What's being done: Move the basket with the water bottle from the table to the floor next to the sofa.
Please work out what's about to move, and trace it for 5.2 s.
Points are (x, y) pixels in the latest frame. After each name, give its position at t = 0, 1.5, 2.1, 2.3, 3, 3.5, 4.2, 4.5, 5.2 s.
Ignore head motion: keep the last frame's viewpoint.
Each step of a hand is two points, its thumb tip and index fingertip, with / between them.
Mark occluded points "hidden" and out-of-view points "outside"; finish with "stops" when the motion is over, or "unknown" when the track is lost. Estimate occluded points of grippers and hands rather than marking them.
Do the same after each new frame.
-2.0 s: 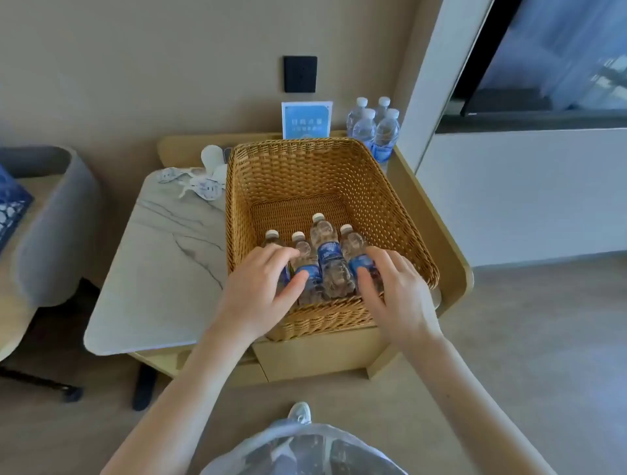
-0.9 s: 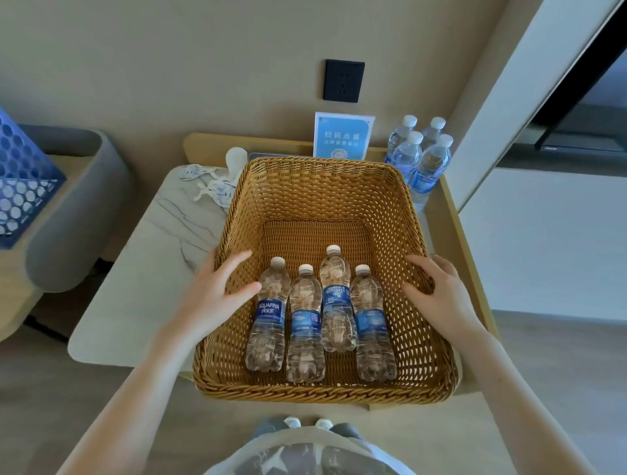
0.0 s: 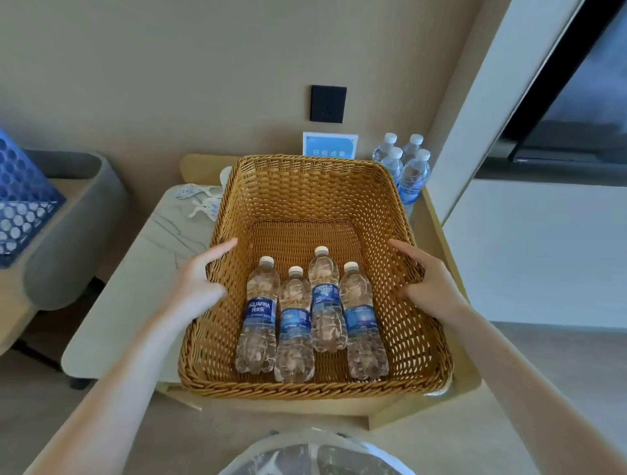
brown wicker basket: (313, 277) (101, 394) outside outside outside outside hidden hidden hidden
water bottle with dark blue Aquafina label: (259, 316) outside outside outside outside outside hidden hidden hidden
clear water bottle with blue label: (295, 325) outside outside outside outside outside hidden hidden hidden
clear water bottle with blue label: (326, 299) (143, 393) outside outside outside outside outside hidden hidden
clear water bottle with blue label: (361, 321) (167, 421) outside outside outside outside outside hidden hidden
left hand: (226, 296)/(241, 237) outside unknown
right hand: (399, 291)/(389, 241) (201, 315)/(184, 260) outside outside outside outside unknown

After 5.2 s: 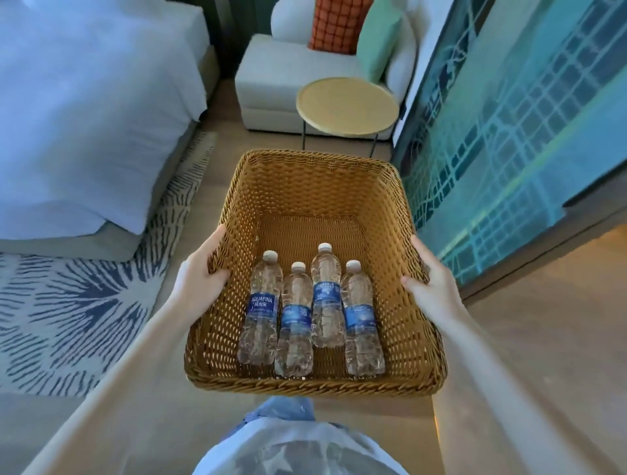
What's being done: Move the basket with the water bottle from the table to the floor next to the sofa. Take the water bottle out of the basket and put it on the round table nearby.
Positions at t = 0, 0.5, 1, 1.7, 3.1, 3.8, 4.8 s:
brown wicker basket: (317, 272) (275, 151) (258, 94) (235, 54) (260, 141) (261, 147) (261, 147)
water bottle with dark blue Aquafina label: (262, 309) (238, 194) (232, 134) (214, 83) (247, 156) stops
clear water bottle with blue label: (296, 319) (264, 186) (254, 122) (227, 72) (255, 153) (255, 158) (257, 168)
clear water bottle with blue label: (327, 295) (285, 164) (268, 101) (239, 59) (262, 144) (262, 149) (266, 156)
clear water bottle with blue label: (360, 318) (311, 174) (288, 106) (252, 64) (269, 149) (269, 154) (273, 161)
left hand: (223, 270)/(221, 223) (202, 156)/(195, 119) (204, 100)/(197, 73) (194, 55)/(194, 35) (237, 145)/(237, 135) (238, 154)/(237, 139) (267, 155)/(262, 151)
right hand: (403, 278)/(412, 234) (342, 148)/(345, 116) (306, 90)/(306, 69) (272, 57)/(276, 43) (282, 146)/(285, 138) (283, 156)/(287, 144) (269, 164)/(278, 161)

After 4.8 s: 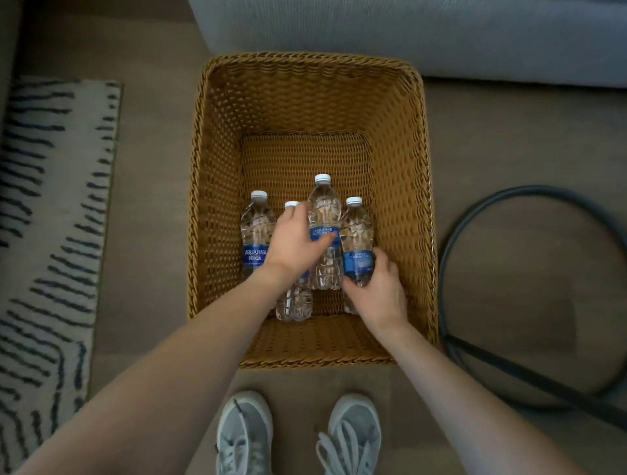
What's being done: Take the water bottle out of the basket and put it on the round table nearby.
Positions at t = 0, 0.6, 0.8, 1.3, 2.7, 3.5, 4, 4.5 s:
clear water bottle with blue label: (325, 233) (325, 235) (328, 235) (291, 228) hidden hidden hidden hidden
clear water bottle with blue label: (357, 253) (356, 253) (359, 252) (367, 221) hidden hidden hidden hidden
left hand: (332, 232)/(307, 201) (345, 209)/(313, 201) (349, 219)/(324, 192) (320, 206)/(290, 166) unknown
right hand: (343, 275)/(374, 246) (340, 290)/(361, 271) (338, 287)/(357, 269) (332, 292)/(354, 251) unknown

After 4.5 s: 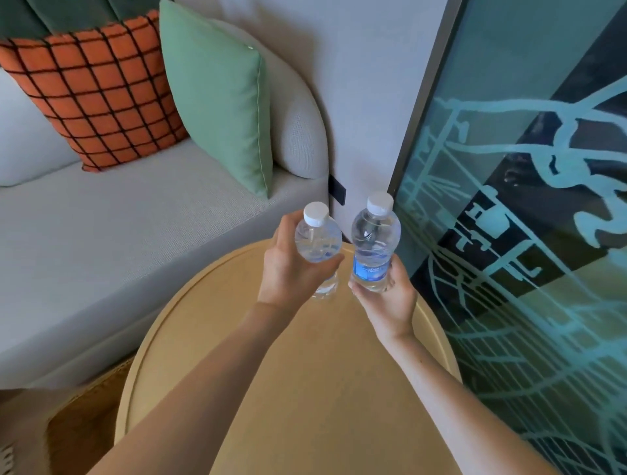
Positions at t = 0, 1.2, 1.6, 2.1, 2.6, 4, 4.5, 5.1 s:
clear water bottle with blue label: outside outside outside outside outside (163, 469) (163, 468) outside
left hand: (338, 261)/(311, 223) (190, 435)/(182, 398) outside outside outside outside outside outside
right hand: (353, 281)/(373, 259) (272, 424)/(287, 393) outside outside outside outside/(158, 442) outside/(156, 443) outside

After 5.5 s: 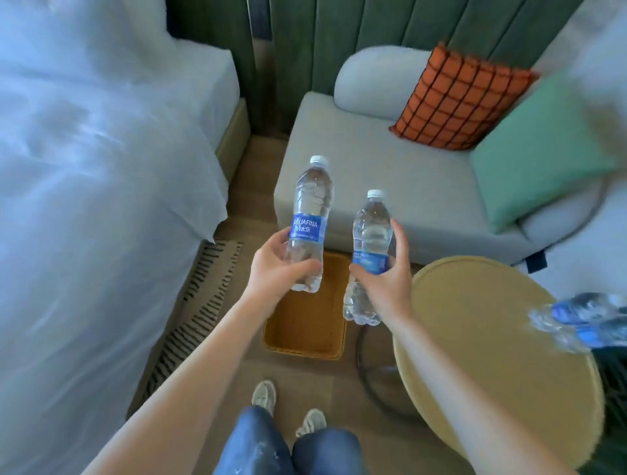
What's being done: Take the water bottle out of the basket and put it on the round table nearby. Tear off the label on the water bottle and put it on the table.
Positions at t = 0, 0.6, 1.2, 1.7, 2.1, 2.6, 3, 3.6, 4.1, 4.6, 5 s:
water bottle with dark blue Aquafina label: (310, 225) (368, 133) (484, 200) outside (623, 346) (582, 333) (566, 331) stops
clear water bottle with blue label: (368, 259) (463, 184) (528, 295) outside outside (608, 373) (601, 367) stops
left hand: (321, 269)/(298, 232) (377, 208)/(347, 137) (457, 262)/(473, 217) (596, 378)/(606, 332) (596, 380)/(602, 350) (556, 358)/(563, 330) (549, 353)/(550, 326) (545, 350)/(550, 323) (544, 342)/(541, 330) (599, 427)/(590, 404) (542, 427)/(538, 393)
right hand: (349, 269)/(386, 222) (422, 202)/(526, 129) (484, 293)/(532, 280) (623, 410)/outside outside (581, 368)/(619, 369) (574, 359)/(615, 362) (568, 358)/(606, 361) (610, 392)/outside outside outside

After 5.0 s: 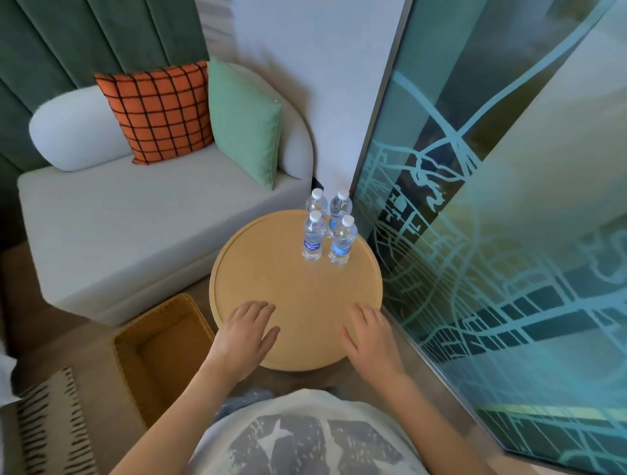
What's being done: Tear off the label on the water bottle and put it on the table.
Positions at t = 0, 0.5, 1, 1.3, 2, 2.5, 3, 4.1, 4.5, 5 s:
clear water bottle with blue label: (343, 240) (343, 240) (343, 240) (343, 240) (343, 240) (343, 239) (360, 241) (342, 198) (332, 181) (311, 183)
left hand: (278, 326)/(274, 303) (286, 304)/(285, 287) (273, 286)/(272, 273) (285, 274)/(283, 264) (303, 268)/(296, 264) (304, 280)/(297, 276) (309, 276)/(301, 271) (297, 224)/(292, 219) (352, 237)/(315, 204) (322, 232)/(306, 212)
right hand: (343, 327)/(348, 309) (353, 306)/(355, 292) (334, 297)/(340, 287) (340, 269)/(352, 252) (343, 250)/(351, 224) (331, 250)/(340, 237) (347, 251)/(356, 236) (334, 179)/(354, 207) (317, 158)/(332, 185) (334, 165)/(330, 190)

